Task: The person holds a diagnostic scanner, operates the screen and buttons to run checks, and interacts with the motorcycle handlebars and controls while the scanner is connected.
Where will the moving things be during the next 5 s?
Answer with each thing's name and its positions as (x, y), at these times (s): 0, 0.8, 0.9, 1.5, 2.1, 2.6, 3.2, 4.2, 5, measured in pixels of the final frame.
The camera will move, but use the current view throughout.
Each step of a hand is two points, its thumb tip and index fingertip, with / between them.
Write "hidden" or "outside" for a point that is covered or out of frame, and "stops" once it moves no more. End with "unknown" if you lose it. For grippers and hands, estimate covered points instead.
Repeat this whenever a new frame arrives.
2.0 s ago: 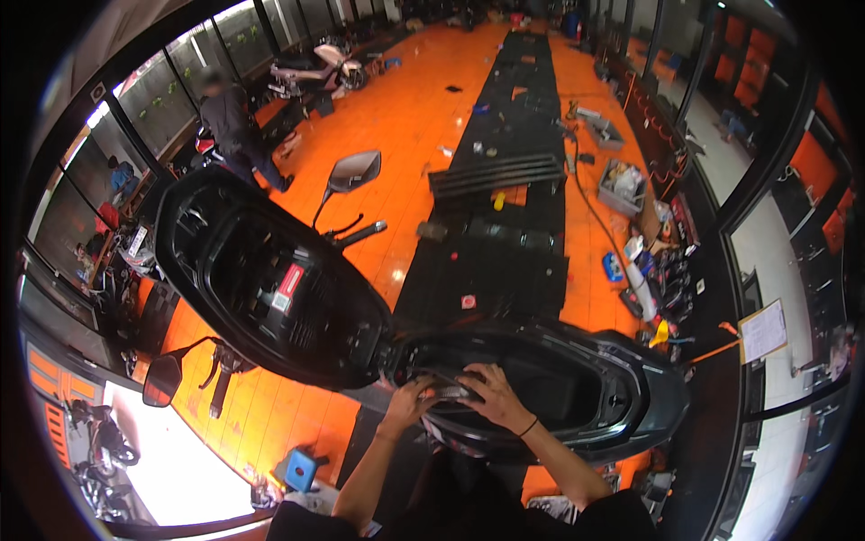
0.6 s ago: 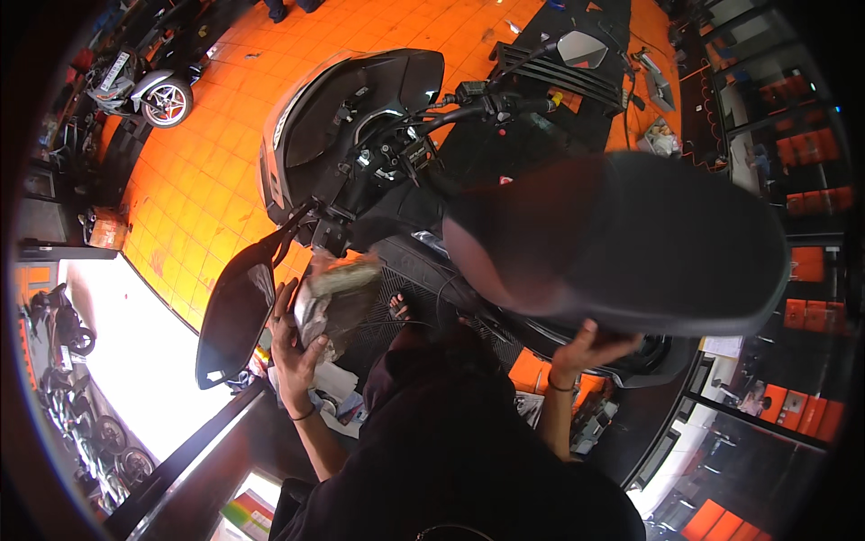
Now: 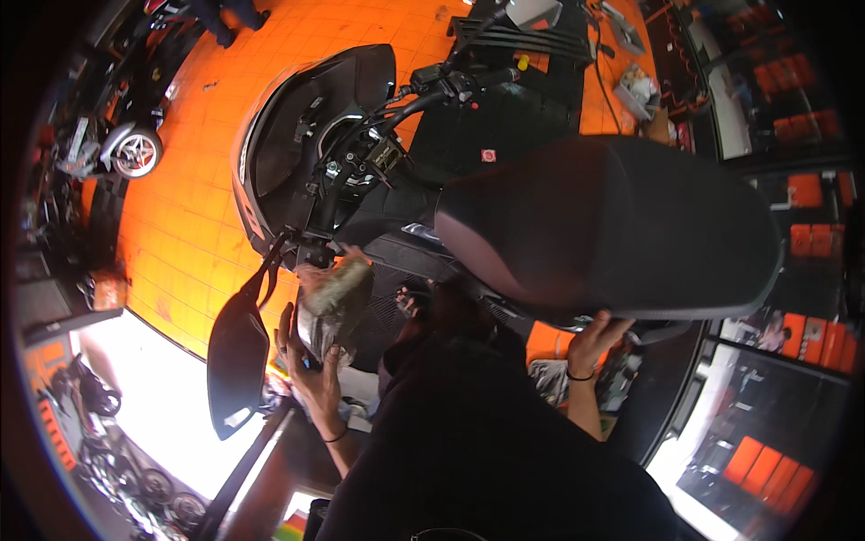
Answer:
plastic-wrapped diagnostic scanner: (333, 306) (315, 312) (318, 314) (320, 313) (336, 299) (371, 261) (395, 275) (404, 297) (402, 296)
left hand: (340, 344)/(285, 314) (325, 342)/(284, 326) (327, 342)/(285, 328) (329, 346)/(290, 332) (336, 338)/(303, 317) (353, 286)/(348, 256) (358, 287)/(363, 264) (365, 297)/(374, 265) (366, 303)/(373, 264)
right hand: (608, 313)/(629, 297) (376, 142)/(371, 130) (370, 140)/(361, 132) (374, 142)/(367, 140) (417, 163)/(408, 169) (403, 317)/(397, 273) (403, 337)/(421, 289) (406, 356)/(432, 313) (406, 347)/(427, 309)

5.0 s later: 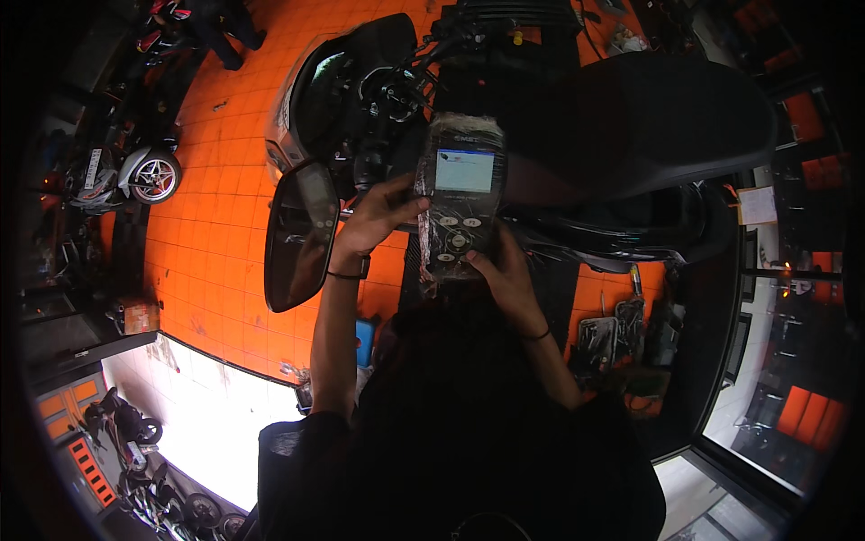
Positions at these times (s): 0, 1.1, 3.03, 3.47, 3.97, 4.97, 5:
plastic-wrapped diagnostic scanner: (461, 199) (461, 199) (521, 165) (517, 159) (510, 163) (503, 200) (503, 200)
motorcycle handlebars with mirrors: (388, 97) (388, 97) (367, 97) (380, 101) (394, 97) stops
left hand: (428, 201)/(429, 173) (430, 203)/(431, 175) (466, 51)/(415, 25) (454, 43)/(427, 40) (481, 158)/(475, 155) (468, 222)/(479, 186) (468, 222)/(479, 187)
right hand: (469, 253)/(485, 217) (466, 253)/(481, 220) (528, 221)/(537, 193) (533, 216)/(539, 181) (516, 237)/(521, 192) (494, 252)/(511, 226) (495, 253)/(512, 226)

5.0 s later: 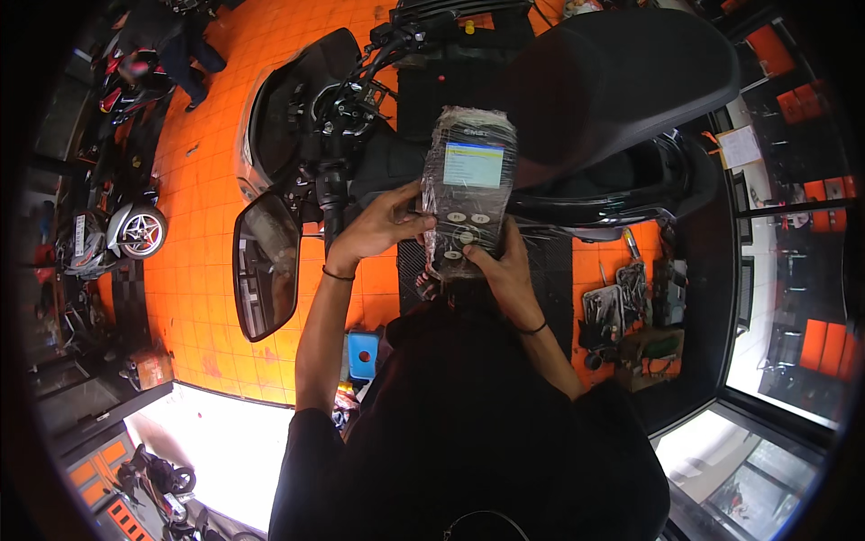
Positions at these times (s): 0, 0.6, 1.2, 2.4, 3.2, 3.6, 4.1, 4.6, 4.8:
left hand: (436, 222)/(441, 185) (439, 226)/(449, 188) (438, 225)/(445, 186) (432, 225)/(441, 187) (429, 224)/(438, 187) (429, 224)/(437, 188) (428, 222)/(438, 187) (417, 190)/(437, 209) (437, 210)/(447, 208)
right hand: (469, 247)/(483, 217) (473, 248)/(487, 218) (471, 248)/(484, 216) (474, 263)/(489, 217) (470, 261)/(484, 218) (472, 262)/(485, 220) stops

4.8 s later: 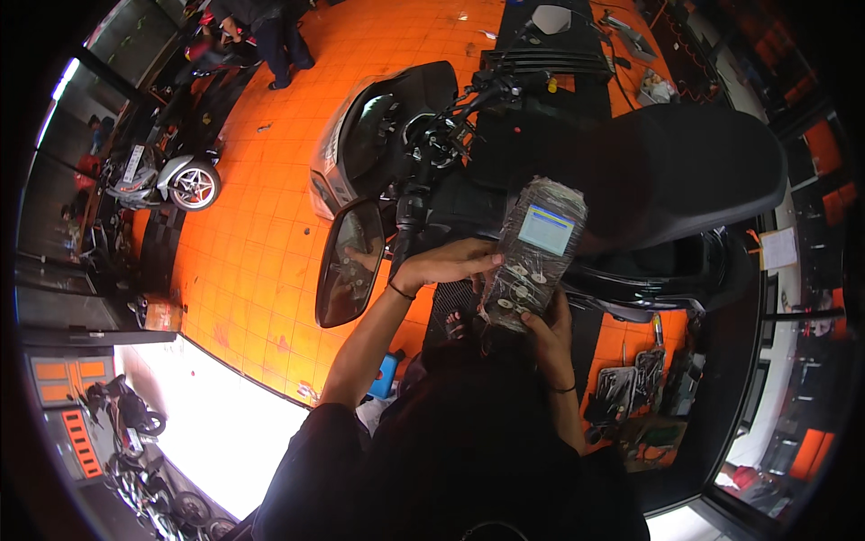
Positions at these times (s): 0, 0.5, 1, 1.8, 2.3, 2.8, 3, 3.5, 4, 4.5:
plastic-wrapped diagnostic scanner: (535, 254) (525, 239) (525, 230) (512, 192) (507, 185) (483, 184) (477, 179) (509, 169) stops
left hand: (503, 257)/(508, 258) (500, 268)/(501, 252) (504, 266)/(502, 238) (498, 239)/(479, 215) (502, 230)/(483, 209) (484, 225)/(471, 203) (482, 216)/(470, 197) (495, 197)/(490, 183) stops
right hand: (525, 314)/(543, 276) (516, 302)/(537, 262) (514, 292)/(532, 252) (398, 129)/(382, 122) (415, 121)/(399, 114) (491, 92)/(474, 95) (530, 171)/(509, 170) (520, 228)/(520, 198) (516, 230)/(515, 200) (515, 228)/(513, 203)

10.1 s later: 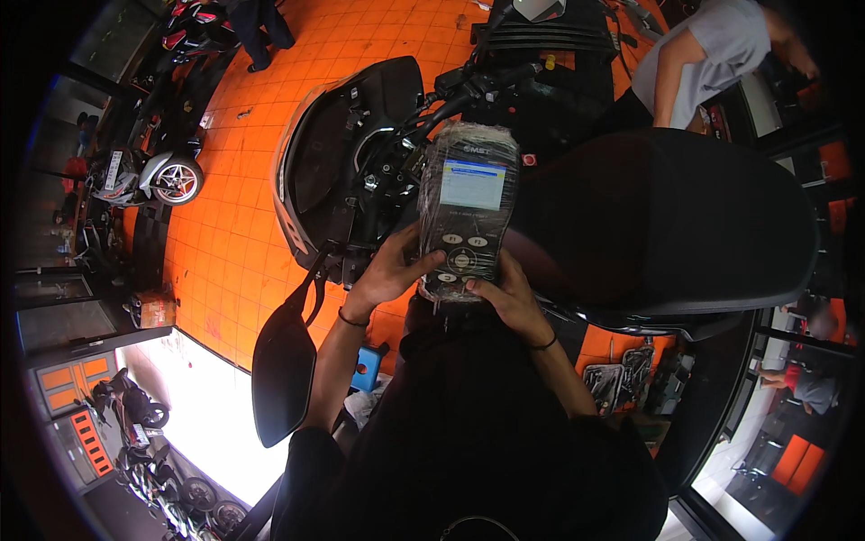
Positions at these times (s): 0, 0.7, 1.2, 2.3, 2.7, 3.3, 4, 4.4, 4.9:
plastic-wrapped diagnostic scanner: (468, 212) (470, 211) (469, 214) (466, 214) (467, 213) (455, 192) (455, 186) (449, 188) (477, 166)
black motorcycle seat: (654, 223) (654, 223) (654, 223) (654, 223) (654, 223) (647, 220) (635, 253) (625, 264) (620, 239)
left hand: (444, 256)/(445, 223) (444, 254)/(447, 223) (444, 255)/(447, 223) (443, 260)/(445, 224) (445, 254)/(446, 222) (436, 230)/(434, 203) (436, 228)/(433, 200) (435, 230)/(427, 204) (459, 205)/(453, 181)
right hand: (469, 283)/(469, 244) (469, 283)/(470, 244) (469, 285)/(470, 247) (466, 284)/(468, 248) (466, 283)/(469, 247) (672, 271)/(682, 272) (688, 313)/(689, 333) (678, 311)/(673, 328) (482, 240)/(485, 192)

